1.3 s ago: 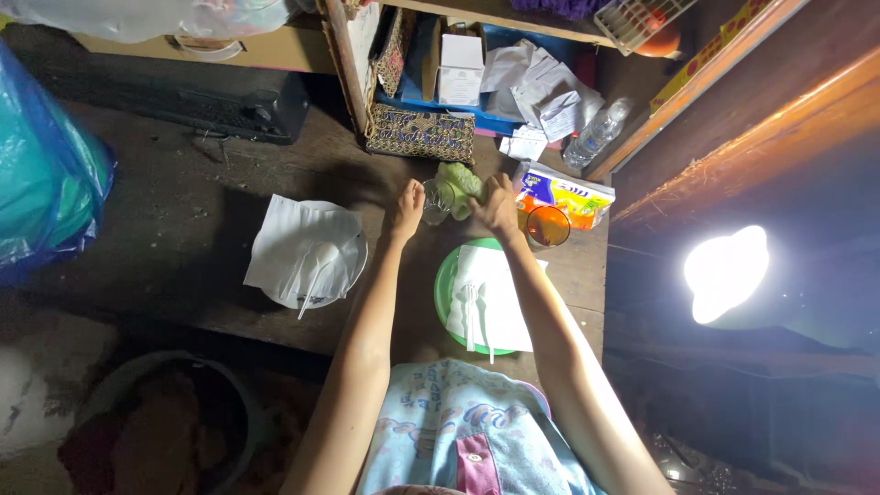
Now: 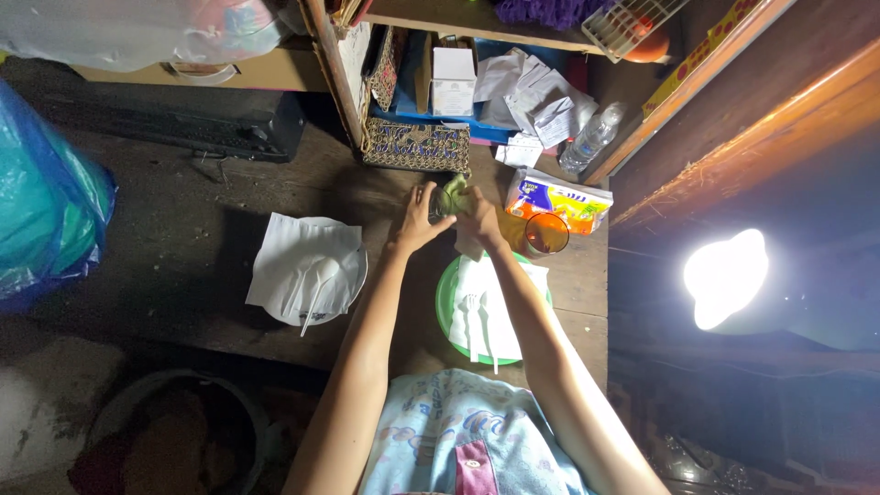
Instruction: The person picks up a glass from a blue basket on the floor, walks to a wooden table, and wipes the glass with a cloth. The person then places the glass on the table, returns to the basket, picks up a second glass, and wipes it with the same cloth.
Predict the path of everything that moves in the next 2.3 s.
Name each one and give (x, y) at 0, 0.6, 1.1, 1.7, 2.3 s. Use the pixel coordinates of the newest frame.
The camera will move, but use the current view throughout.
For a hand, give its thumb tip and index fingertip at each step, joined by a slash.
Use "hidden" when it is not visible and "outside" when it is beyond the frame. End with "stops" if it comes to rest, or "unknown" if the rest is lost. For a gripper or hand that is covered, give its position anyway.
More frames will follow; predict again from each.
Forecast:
clear drinking glass: (439, 203) (437, 191) (441, 180) (433, 170) (443, 189)
light green cloth: (458, 202) (466, 184) (474, 197) (467, 192) (475, 188)
left hand: (457, 217)/(437, 179) (421, 169)/(421, 169) (418, 160)/(431, 168) (419, 144)/(412, 149) (427, 163)/(438, 165)
right hand: (455, 212)/(460, 191) (470, 162)/(486, 166) (472, 178)/(472, 174) (472, 174)/(470, 171) (481, 167)/(476, 163)

